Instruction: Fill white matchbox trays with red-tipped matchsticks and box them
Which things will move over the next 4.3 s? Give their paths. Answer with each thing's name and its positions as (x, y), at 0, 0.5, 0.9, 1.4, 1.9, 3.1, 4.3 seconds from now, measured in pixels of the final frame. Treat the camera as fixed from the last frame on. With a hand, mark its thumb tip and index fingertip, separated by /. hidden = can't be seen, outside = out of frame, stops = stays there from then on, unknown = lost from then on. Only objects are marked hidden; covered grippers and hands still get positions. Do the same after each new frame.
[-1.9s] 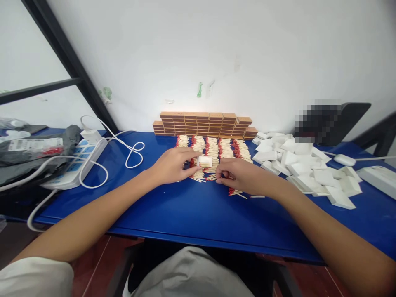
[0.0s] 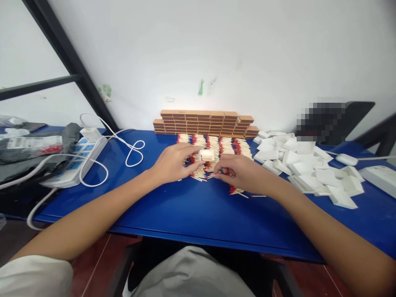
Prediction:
white matchbox tray: (207, 155) (207, 157) (208, 158) (208, 159) (210, 166) (210, 163) (203, 153)
left hand: (202, 162)/(203, 150) (202, 164)/(203, 152) (202, 165)/(203, 152) (202, 165)/(204, 153) (209, 173)/(210, 159) (208, 171)/(211, 157) (201, 158)/(200, 148)
right hand: (217, 174)/(216, 177) (215, 176)/(213, 178) (215, 176)/(214, 180) (214, 177)/(216, 180) (217, 161)/(220, 163) (216, 162)/(218, 165) (219, 172)/(221, 175)

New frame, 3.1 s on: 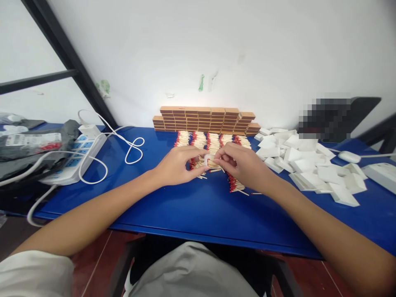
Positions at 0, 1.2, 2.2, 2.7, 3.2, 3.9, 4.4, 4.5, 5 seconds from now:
white matchbox tray: (210, 160) (203, 150) (203, 151) (205, 154) (209, 159) stops
small bunch of red-tipped matchsticks: hidden hidden (217, 168) (223, 159) (216, 155) (214, 159) (213, 161) stops
left hand: (208, 168)/(211, 154) (201, 156)/(199, 146) (202, 157)/(201, 147) (203, 161)/(202, 152) (205, 166)/(207, 154) stops
right hand: (216, 160)/(218, 162) (219, 170)/(221, 172) (222, 168)/(224, 171) (227, 165)/(231, 167) (223, 159)/(226, 164) (221, 161)/(222, 165) (219, 161)/(219, 164) (220, 160)/(220, 164) (218, 165)/(220, 168)

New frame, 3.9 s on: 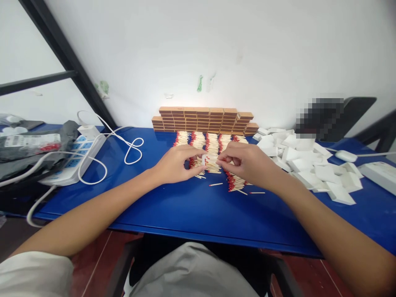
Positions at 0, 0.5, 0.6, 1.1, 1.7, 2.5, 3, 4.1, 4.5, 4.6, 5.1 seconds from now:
white matchbox tray: (210, 159) (209, 159) (209, 159) (209, 159) (208, 158) (205, 152) (209, 158) (209, 163) (209, 161) (209, 158) (202, 147)
left hand: (205, 167)/(208, 154) (207, 167)/(209, 154) (207, 166)/(208, 153) (207, 166)/(207, 155) (208, 166)/(208, 153) (203, 158)/(203, 146) (205, 164)/(207, 151) (208, 170)/(211, 157) (209, 170)/(211, 156) (208, 165)/(208, 152) (199, 152)/(197, 142)
right hand: (220, 161)/(221, 165) (218, 161)/(218, 164) (219, 160)/(219, 164) (217, 164)/(219, 167) (215, 161)/(216, 163) (220, 173)/(223, 177) (220, 158)/(225, 161) (214, 165)/(216, 166) (214, 164)/(217, 165) (217, 159)/(218, 162) (214, 170)/(216, 172)

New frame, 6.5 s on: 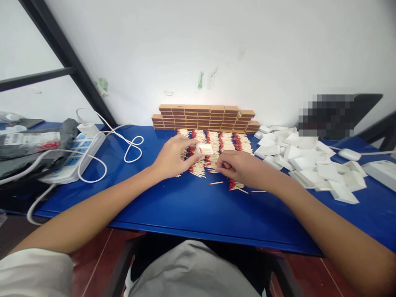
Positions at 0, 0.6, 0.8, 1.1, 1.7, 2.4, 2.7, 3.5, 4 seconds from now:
white matchbox tray: (205, 149) (206, 152) (206, 152) (206, 153) (207, 155) (209, 159) (207, 152) stops
small bunch of red-tipped matchsticks: (214, 172) (214, 174) (213, 174) (213, 174) (213, 170) (212, 156) hidden hidden hidden
left hand: (202, 155)/(200, 145) (202, 157)/(202, 146) (203, 157)/(202, 147) (204, 158)/(203, 149) (205, 160)/(204, 150) (209, 167)/(210, 152) (204, 158)/(203, 146) stops
right hand: (219, 168)/(221, 172) (219, 173)/(222, 176) (218, 173)/(221, 176) (219, 172)/(221, 176) (218, 168)/(221, 172) (216, 157)/(217, 160) (218, 160)/(220, 163) (217, 174)/(220, 178) (217, 179)/(219, 182)

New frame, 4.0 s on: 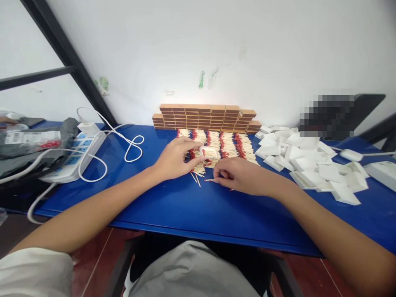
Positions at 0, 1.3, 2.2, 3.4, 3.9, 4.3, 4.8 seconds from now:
white matchbox tray: (209, 152) (210, 160) (210, 160) (207, 149) stops
red-tipped matchstick: (210, 180) (213, 158) hidden hidden hidden hidden hidden
left hand: (204, 159)/(204, 148) (210, 168)/(211, 154) (210, 167)/(212, 153) (204, 155)/(202, 143) stops
right hand: (218, 179)/(220, 182) (218, 159)/(221, 161) (215, 162)/(216, 164) (215, 168)/(217, 170) (222, 168)/(223, 172) (221, 170)/(222, 174) (219, 171)/(219, 173)

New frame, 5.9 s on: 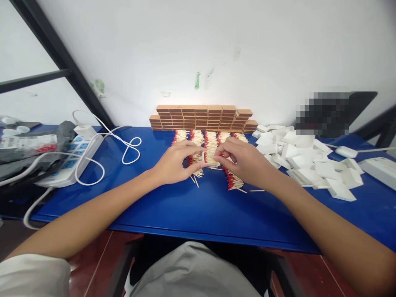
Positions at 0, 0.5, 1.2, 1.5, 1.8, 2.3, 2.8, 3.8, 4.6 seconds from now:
white matchbox tray: (209, 157) (205, 149) (206, 152) (206, 151) (206, 151) (206, 151) (208, 157) (203, 149) (204, 152)
left hand: (207, 165)/(208, 152) (201, 156)/(199, 144) (203, 158)/(202, 146) (202, 157)/(202, 146) (202, 157)/(202, 146) (202, 158)/(202, 147) (205, 164)/(206, 150) (200, 155)/(198, 144) (202, 158)/(199, 149)
right hand: (217, 157)/(219, 159) (218, 167)/(219, 171) (215, 166)/(216, 169) (213, 167)/(214, 169) (214, 168)/(215, 172) (215, 173)/(216, 176) (214, 159)/(217, 161) (217, 167)/(218, 170) (218, 166)/(221, 170)

